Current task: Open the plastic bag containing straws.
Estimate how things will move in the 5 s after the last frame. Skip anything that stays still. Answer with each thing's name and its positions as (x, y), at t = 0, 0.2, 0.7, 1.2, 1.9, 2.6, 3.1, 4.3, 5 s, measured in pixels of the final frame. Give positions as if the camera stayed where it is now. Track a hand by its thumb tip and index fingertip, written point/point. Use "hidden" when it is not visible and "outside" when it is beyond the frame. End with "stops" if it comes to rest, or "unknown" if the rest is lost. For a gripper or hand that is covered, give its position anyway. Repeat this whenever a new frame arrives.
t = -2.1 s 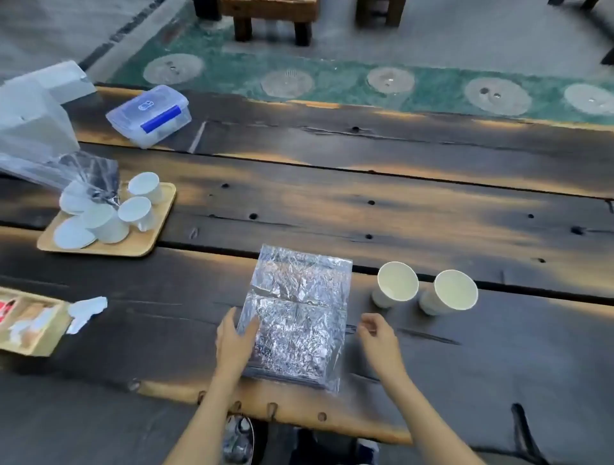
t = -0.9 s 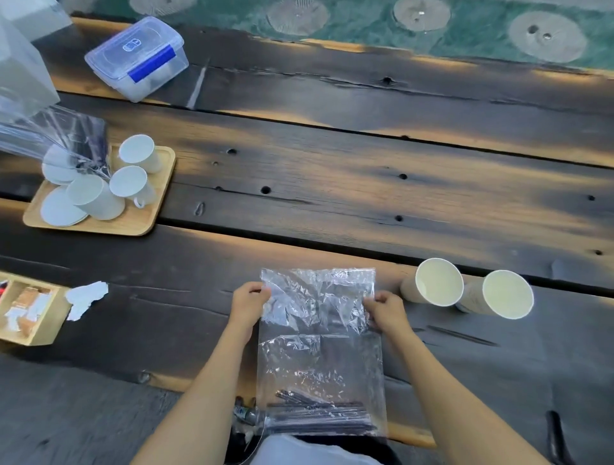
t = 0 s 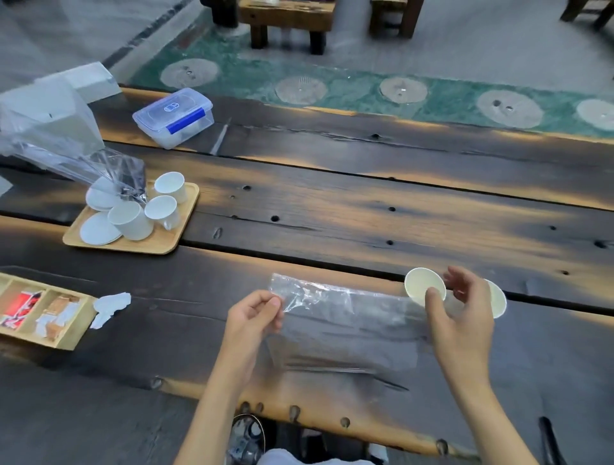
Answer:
clear plastic bag: (345, 328) (335, 345) (391, 393) (376, 398) (357, 361) (352, 358) (353, 355) (360, 328) (375, 344)
bunch of black straws: (326, 365) hidden hidden hidden (346, 409) (366, 397) (383, 403) (258, 312) (277, 330)
bunch of clear-wrapped straws: (326, 367) hidden hidden hidden (346, 413) (365, 400) (386, 408) (260, 317) (279, 335)
left hand: (279, 300)/(285, 306) (300, 311)/(306, 322) (314, 333)/(325, 336) (303, 343)/(313, 347) (292, 295)/(298, 299) (337, 302)/(333, 309) (334, 273)/(334, 260) (277, 321)/(276, 322) (286, 331)/(290, 333)
right hand: (432, 288)/(441, 272) (337, 314)/(335, 301) (328, 328)/(324, 332) (331, 315)/(334, 327) (434, 335)/(430, 334) (419, 321)/(419, 341) (430, 315)/(429, 327) (501, 298)/(489, 283) (481, 333)/(480, 347)

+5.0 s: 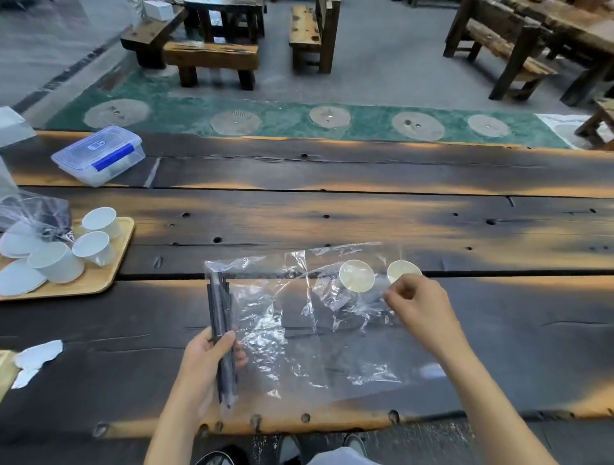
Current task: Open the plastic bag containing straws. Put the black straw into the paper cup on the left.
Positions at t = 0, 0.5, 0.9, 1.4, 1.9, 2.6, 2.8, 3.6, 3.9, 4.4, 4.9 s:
clear plastic bag: (312, 326) (352, 345) (356, 378) (353, 396) (382, 395) (358, 345) (349, 346) (190, 339) (207, 326) (206, 320) (206, 320)
bunch of black straws: (223, 336) (238, 335) (273, 343) (299, 359) (309, 377) (339, 325) (330, 326) (324, 312) (310, 331) (306, 335) (303, 329)
bunch of clear-wrapped straws: (225, 340) (242, 344) (280, 362) (313, 378) (337, 391) (354, 328) (340, 324) (302, 296) (294, 307) (294, 296) (302, 280)
left hand: (232, 335)/(236, 336) (252, 338)/(253, 329) (272, 325)/(289, 335) (298, 342)/(300, 351) (296, 304)/(307, 312) (276, 318)/(282, 320) (295, 344)/(283, 326) (195, 376)/(191, 378) (204, 365)/(219, 384) (275, 366)/(278, 359) (280, 330)/(272, 330)
right hand: (390, 295)/(390, 305) (374, 366)/(342, 329) (310, 338)/(302, 318) (292, 338)/(294, 344) (294, 356)/(296, 361) (348, 295)/(346, 301) (335, 287)/(331, 297) (325, 286)/(324, 287) (305, 307)/(304, 305) (308, 313)/(305, 309) (339, 334)/(331, 328)

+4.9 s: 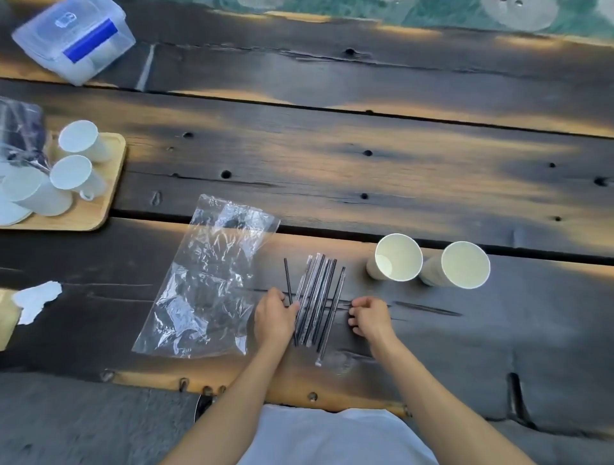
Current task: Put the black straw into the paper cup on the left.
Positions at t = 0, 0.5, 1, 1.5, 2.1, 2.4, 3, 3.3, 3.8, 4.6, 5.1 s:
bunch of black straws: (319, 301) (319, 301) (319, 301) (324, 301) (314, 307) (313, 307) (319, 283) (320, 285) (305, 295) (342, 293) (361, 290)
left hand: (293, 302)/(284, 302) (282, 301)/(288, 310) (307, 304)/(304, 308) (303, 314)/(302, 308) (309, 318)/(320, 315) (313, 304)/(317, 309) (320, 296)/(315, 299) (321, 300)/(318, 302) (316, 281)/(314, 304) (323, 307)/(333, 334) (335, 290)/(342, 307)
right hand: (361, 314)/(353, 306) (334, 304)/(337, 311) (334, 303)/(336, 306) (336, 303)/(336, 305) (321, 307)/(325, 310) (327, 302)/(326, 305) (334, 295)/(338, 301) (343, 299)/(348, 301) (334, 295)/(337, 299) (347, 269)/(347, 271) (371, 280)/(370, 276)

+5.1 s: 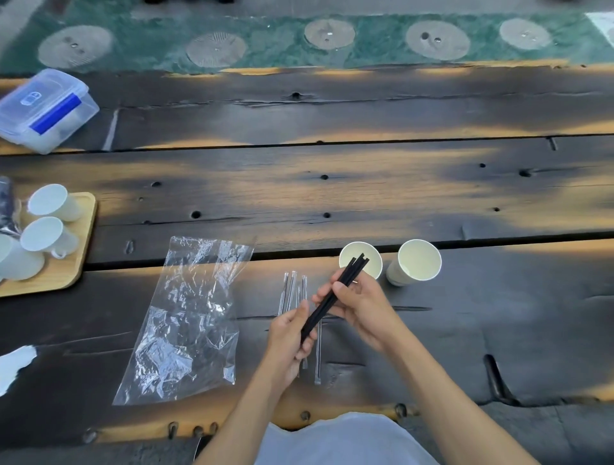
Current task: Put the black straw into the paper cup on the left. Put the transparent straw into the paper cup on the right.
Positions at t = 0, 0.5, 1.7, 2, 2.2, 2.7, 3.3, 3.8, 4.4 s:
bunch of black straws: (332, 298) (395, 248) (373, 255) stops
bunch of clear-wrapped straws: (296, 305) (296, 305) (297, 322) (301, 333) (302, 334) (303, 322) (375, 292) (494, 250) (433, 253)
left hand: (306, 300)/(317, 317) (277, 309)/(289, 315) (292, 318)/(301, 311) (302, 319)/(304, 317) (302, 323)/(310, 330) (300, 318)/(312, 329) (321, 315)/(327, 324) (320, 344)/(312, 294) (321, 345)/(314, 294)
right hand: (334, 284)/(333, 280) (399, 242)/(397, 236) (303, 321)/(294, 320) (302, 321)/(297, 320) (305, 320)/(298, 323) (300, 304)/(295, 300) (381, 282)/(383, 275) (490, 244)/(496, 238) (449, 242)/(456, 234)

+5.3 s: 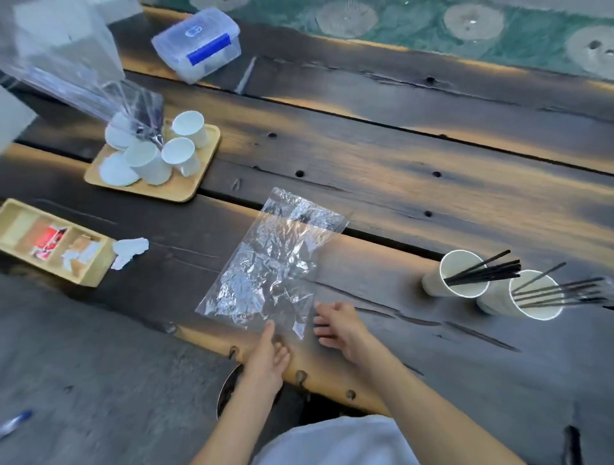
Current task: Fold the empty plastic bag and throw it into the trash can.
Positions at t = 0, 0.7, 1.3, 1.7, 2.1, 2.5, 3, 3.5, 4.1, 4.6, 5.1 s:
clear plastic bag: (272, 264) (316, 274) (310, 285) (319, 275) (336, 279) (336, 285) (336, 289) (336, 284) (330, 307) stops
left hand: (276, 320)/(277, 333) (316, 338)/(313, 341) (306, 353)/(300, 356) (318, 346)/(317, 349) (286, 345)/(290, 346) (280, 260)/(279, 253) (301, 225)/(295, 209) (282, 226)/(288, 221) (255, 317)/(266, 311) (307, 333)/(315, 336) (279, 330)/(286, 334)
right hand: (315, 305)/(318, 311) (356, 284)/(362, 286) (372, 264)/(373, 266) (364, 285)/(363, 288) (388, 292)/(391, 297) (392, 274)/(393, 276) (394, 248)/(400, 242) (404, 245)/(400, 241) (404, 332)/(391, 327) (350, 338)/(339, 338) (394, 348)/(387, 346)

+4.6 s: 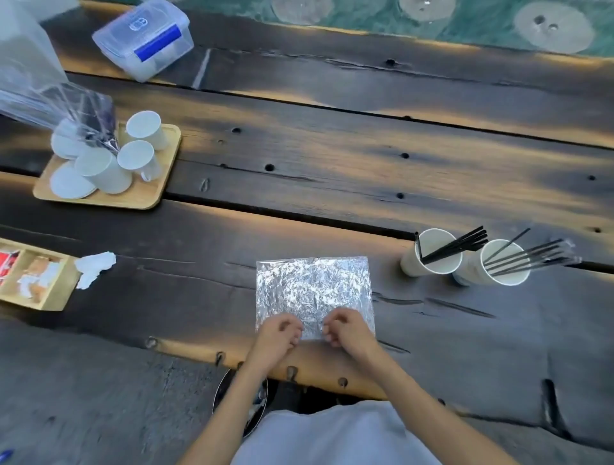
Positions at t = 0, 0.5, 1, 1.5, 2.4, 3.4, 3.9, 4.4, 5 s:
clear plastic bag: (314, 295) (313, 298) (314, 296) (314, 295) (312, 298) (325, 321) (334, 315) (344, 327) (329, 312)
left hand: (293, 328)/(302, 330) (265, 329)/(273, 332) (308, 313)/(309, 270) (310, 313)/(309, 272) (267, 285)/(273, 273) (330, 275)/(332, 284) (309, 283)/(304, 278) (310, 295)/(306, 291) (291, 287)/(287, 283)
right hand: (336, 327)/(325, 328) (380, 330)/(373, 330) (368, 292)/(374, 295) (363, 295)/(370, 290) (314, 300)/(312, 288) (345, 297)/(343, 293) (368, 295)/(361, 289) (367, 303)/(368, 287) (358, 285)/(365, 287)

